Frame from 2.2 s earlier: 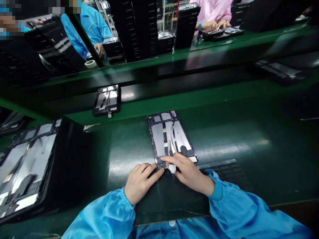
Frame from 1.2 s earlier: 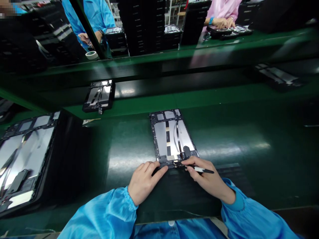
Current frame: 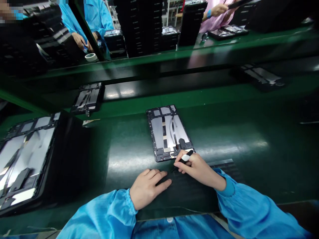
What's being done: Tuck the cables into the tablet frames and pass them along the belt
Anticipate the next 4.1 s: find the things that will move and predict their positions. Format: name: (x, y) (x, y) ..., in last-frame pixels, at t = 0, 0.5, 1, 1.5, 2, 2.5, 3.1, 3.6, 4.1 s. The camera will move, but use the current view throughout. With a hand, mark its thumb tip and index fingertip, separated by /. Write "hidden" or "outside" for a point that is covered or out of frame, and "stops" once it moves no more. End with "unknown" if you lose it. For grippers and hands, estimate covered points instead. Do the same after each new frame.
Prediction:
black tweezers with white grip pad: (185, 158) (181, 161) (172, 138) (171, 138) (171, 138) (183, 143) (184, 142) (188, 138) (225, 112)
black tablet frame with ribbon cables: (168, 133) (168, 133) (166, 131) (166, 131) (166, 131) (166, 131) (167, 130) (168, 130) (158, 93)
left hand: (164, 184)/(171, 181) (165, 184)/(171, 181) (157, 166)/(160, 163) (157, 166)/(160, 162) (156, 166)/(162, 161) (155, 165)/(163, 160) (155, 165)/(163, 159) (156, 163)/(163, 159) (154, 115)/(156, 109)
right hand: (174, 162)/(176, 165) (171, 163)/(174, 167) (160, 145)/(166, 146) (161, 145)/(166, 146) (161, 145)/(165, 146) (174, 146)/(177, 150) (173, 145)/(177, 149) (176, 140)/(181, 144) (219, 106)/(212, 106)

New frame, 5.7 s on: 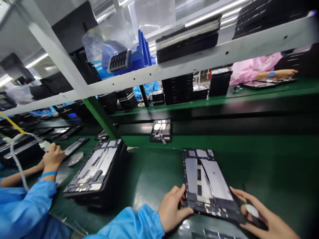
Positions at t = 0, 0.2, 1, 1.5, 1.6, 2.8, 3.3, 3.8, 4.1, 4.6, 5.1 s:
black tweezers with white grip pad: (253, 212) (253, 206) (209, 208) (202, 207) (201, 208) (213, 206) (221, 215) (229, 221) (224, 220) (230, 223) (226, 220)
black tablet frame with ribbon cables: (208, 185) (203, 177) (200, 178) (200, 178) (200, 177) (200, 172) stops
left hand: (193, 208)/(189, 182) (187, 208)/(184, 183) (192, 207)/(195, 205) (191, 209)/(192, 206) (190, 206)/(191, 204) (184, 207)/(193, 202) (185, 206)/(193, 202) (183, 206)/(193, 203) (186, 207)/(194, 202) (183, 207)/(191, 205) (185, 211)/(192, 208)
right hand: (236, 212)/(230, 189) (239, 210)/(230, 186) (199, 202)/(192, 195) (208, 211)/(189, 192) (210, 212)/(188, 193) (204, 200)/(193, 189) (208, 206)/(204, 209) (214, 210)/(208, 209) (210, 211)/(204, 209) (214, 212)/(207, 207) (208, 211)/(205, 212)

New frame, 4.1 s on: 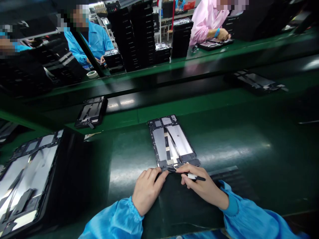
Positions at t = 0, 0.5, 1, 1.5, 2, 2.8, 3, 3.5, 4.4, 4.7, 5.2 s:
black tweezers with white grip pad: (192, 176) (196, 176) (193, 176) (186, 175) (177, 149) (174, 149) (174, 149) (187, 150) (187, 152) (187, 152) (197, 142)
left hand: (162, 178)/(167, 171) (159, 181)/(166, 174) (161, 184)/(167, 177) (171, 202)/(177, 196) (160, 178)/(164, 174) (160, 178)/(164, 173) (160, 178)/(164, 173) (159, 179)/(167, 173) (158, 178)/(168, 171) (163, 177)/(172, 169) (175, 177)/(177, 169)
right hand: (182, 174)/(177, 174) (185, 174)/(178, 172) (180, 175)/(177, 176) (175, 181)/(180, 185) (166, 157)/(171, 158) (164, 157)/(168, 158) (165, 157)/(169, 158) (175, 154)/(180, 157) (177, 156)/(179, 160) (177, 157)/(180, 160) (185, 141)/(181, 143)

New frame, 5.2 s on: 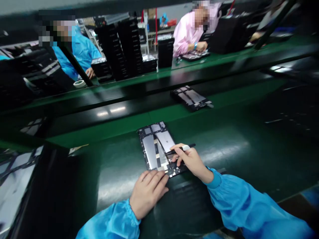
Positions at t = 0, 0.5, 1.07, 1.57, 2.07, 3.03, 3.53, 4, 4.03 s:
black tweezers with white grip pad: (185, 148) (214, 115) (204, 102) (195, 140) (199, 154) (167, 170) (168, 174) (176, 170) (180, 169)
black tablet frame with ribbon cables: (160, 149) (134, 101) (70, 131) stops
black tablet frame with ribbon cables: (190, 98) (190, 98) (187, 92) (175, 129) (161, 159) (160, 152) (161, 154) (157, 151) (157, 150)
left hand: (167, 185)/(168, 176) (127, 122)/(130, 115) (177, 112)/(177, 103) (159, 152)/(157, 140) (156, 179)/(152, 163) unknown
right hand: (173, 147)/(170, 150) (210, 111)/(209, 108) (200, 99)/(203, 97) (189, 149)/(186, 133) (187, 159)/(183, 144) (160, 174)/(154, 168) (163, 172)/(154, 168) (167, 170)/(159, 165) (169, 169)/(161, 164)

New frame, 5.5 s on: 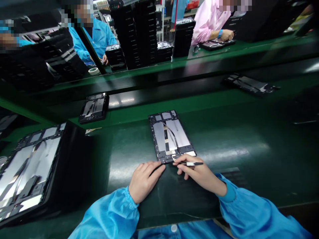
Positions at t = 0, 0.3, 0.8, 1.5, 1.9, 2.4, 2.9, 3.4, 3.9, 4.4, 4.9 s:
black tweezers with white grip pad: (190, 164) (186, 174) (190, 149) (173, 141) (173, 141) (187, 144) (187, 145) (186, 144) (198, 133) (238, 106) (222, 94)
black tablet frame with ribbon cables: (170, 136) (169, 137) (169, 137) (168, 136) (168, 136) (168, 135) (168, 136) (168, 136) (168, 137) (134, 100) (125, 102)
black tablet frame with ribbon cables: (249, 85) (249, 85) (249, 85) (249, 85) (249, 85) (249, 85) (249, 85) (249, 85) (249, 85) (249, 85) (215, 66)
left hand: (160, 175)/(165, 169) (167, 197)/(176, 194) (164, 184)/(170, 180) (159, 168)/(162, 164) (158, 169)/(164, 163) (157, 166)/(164, 162) (158, 167)/(166, 161) (161, 166)/(169, 159) (174, 160)/(176, 152) (147, 111)/(154, 105) (200, 106)/(203, 98)
right hand: (177, 165)/(174, 166) (176, 178)/(180, 182) (176, 154)/(181, 157) (162, 147)/(168, 149) (162, 147)/(168, 149) (177, 147)/(180, 152) (176, 147)/(180, 151) (176, 147)/(180, 151) (188, 130)/(182, 132) (235, 104)/(234, 99) (222, 94)/(223, 90)

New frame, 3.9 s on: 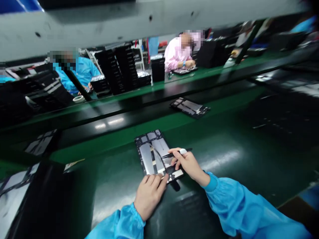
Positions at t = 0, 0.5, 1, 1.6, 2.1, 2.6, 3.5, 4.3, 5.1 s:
black tweezers with white grip pad: (182, 151) (212, 119) (198, 110) (190, 146) (191, 182) (166, 199) (164, 202) (164, 203) (174, 201)
black tablet frame with ribbon cables: (158, 157) (122, 124) (113, 127) stops
black tablet frame with ribbon cables: (190, 108) (190, 108) (180, 106) (167, 142) (153, 173) (150, 170) (151, 169) (151, 166) (149, 169)
left hand: (165, 184)/(166, 174) (134, 134)/(140, 127) (182, 122)/(183, 115) (161, 166)/(154, 149) (152, 212)/(147, 192) (154, 204)/(154, 202) (152, 210)/(155, 206) (148, 214)/(155, 206) (148, 214)/(156, 203)
right hand: (172, 149)/(169, 152) (209, 118)/(207, 114) (198, 110)/(198, 106) (186, 150)/(183, 141) (187, 184)/(179, 173) (162, 198)/(154, 199) (165, 199)/(152, 199) (165, 200)/(151, 197) (164, 199)/(156, 196)

